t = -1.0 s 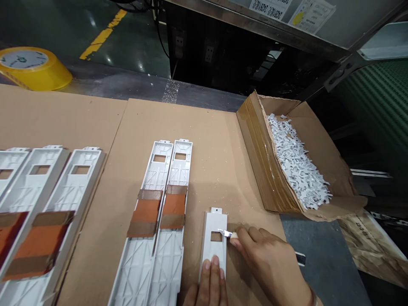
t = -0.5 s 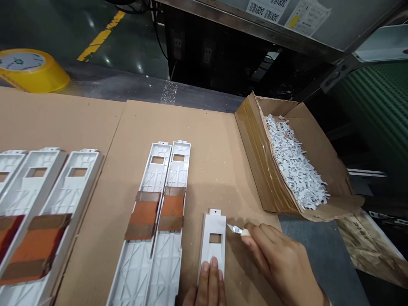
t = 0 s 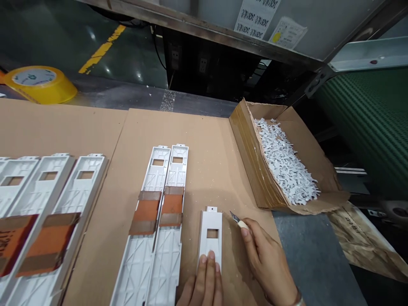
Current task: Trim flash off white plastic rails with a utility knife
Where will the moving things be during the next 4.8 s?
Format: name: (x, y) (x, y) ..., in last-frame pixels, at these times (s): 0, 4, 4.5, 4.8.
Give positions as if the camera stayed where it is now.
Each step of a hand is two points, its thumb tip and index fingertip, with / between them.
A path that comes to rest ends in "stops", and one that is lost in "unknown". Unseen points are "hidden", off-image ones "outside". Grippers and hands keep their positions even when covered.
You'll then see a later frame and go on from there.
utility knife: (250, 231) hidden (256, 262) (258, 231)

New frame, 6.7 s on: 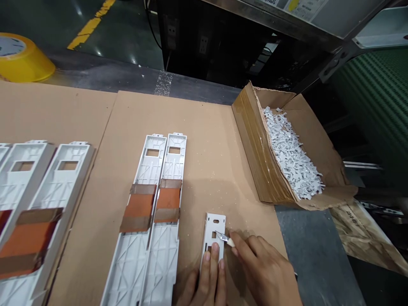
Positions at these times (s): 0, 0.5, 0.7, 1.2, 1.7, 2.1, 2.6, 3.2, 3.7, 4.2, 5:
utility knife: (252, 253) (256, 249) (257, 248) (258, 245) (258, 242) (257, 246) (257, 246) (257, 241) (256, 239) (254, 222) (239, 241)
left hand: (227, 293)/(222, 261) (224, 290)/(221, 261) (224, 285)/(222, 262) (220, 282)/(222, 262) (219, 282)/(222, 262) (220, 280)/(222, 262) (219, 277)/(221, 260) (220, 282)/(222, 261) stops
right hand: (240, 247)/(231, 233) (241, 242)/(230, 228) (239, 240)/(230, 227) (240, 241)/(231, 227) (239, 239)/(230, 226) (238, 240)/(231, 227) (240, 242)/(231, 225) (236, 237)/(229, 223) (240, 238)/(231, 224) (238, 226)/(234, 221) (235, 237)/(222, 226)

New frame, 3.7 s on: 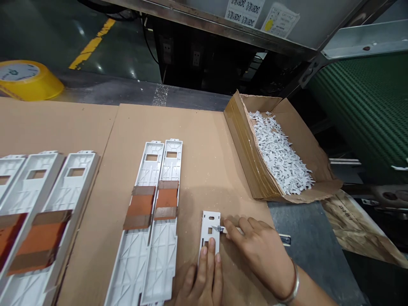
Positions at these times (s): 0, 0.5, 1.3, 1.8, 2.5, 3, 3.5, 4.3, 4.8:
utility knife: (251, 234) (248, 218) (234, 235) (222, 234) (239, 233) (305, 286) outside (246, 261) (244, 259)
white ladder-slotted plastic rail: (208, 275) (207, 275) (209, 276) (209, 275) (209, 278) (206, 297) outside (205, 288) (205, 286)
left hand: (217, 280)/(220, 256) (216, 281)/(220, 256) (217, 279)/(220, 257) (217, 279)/(219, 257) (220, 282)/(221, 256) outside/(224, 303) outside/(238, 277) (215, 288)/(216, 268) (214, 289)/(216, 268)
right hand: (236, 234)/(226, 221) (232, 222)/(228, 217) (229, 231)/(217, 221) (219, 230)/(210, 230) (231, 227)/(231, 231) (301, 271)/(284, 258) outside/(334, 295) (233, 254)/(232, 254) (233, 251)/(231, 246)

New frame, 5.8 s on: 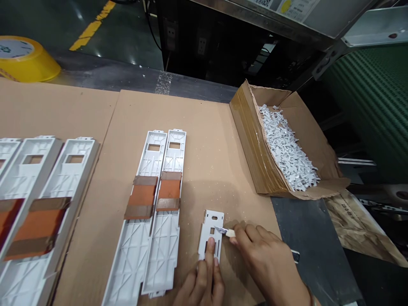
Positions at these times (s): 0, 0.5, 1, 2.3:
right hand: (238, 233)/(238, 238) (243, 237)/(238, 239) (238, 240)/(236, 241) (245, 237)/(241, 236)

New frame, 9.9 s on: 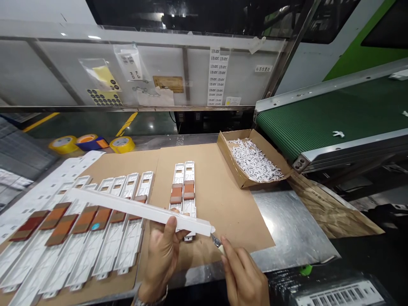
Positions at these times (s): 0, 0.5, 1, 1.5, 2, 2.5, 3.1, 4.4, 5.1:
utility knife: (228, 258) (228, 257) (231, 260) (229, 260) (256, 243) (251, 237) (228, 272) (220, 287) (230, 258)
white plastic rail with square window: (142, 210) (139, 211) (145, 211) (143, 213) (176, 226) (138, 221) (174, 205) (177, 203) (163, 204)
left hand: (175, 213)/(178, 213) (172, 214)/(174, 214) (175, 215)/(176, 215) (175, 216)/(173, 214) (178, 233)/(183, 227) (140, 235)/(167, 224) (183, 210)/(182, 215) (187, 211)/(187, 211) (187, 216)/(169, 201)
right hand: (226, 259)/(223, 237) (227, 258)/(223, 236) (231, 263)/(227, 241) (230, 264)/(225, 241) (249, 240)/(250, 219) (235, 235)/(228, 232) (222, 272)/(213, 276) (206, 279)/(211, 300) (230, 264)/(225, 242)

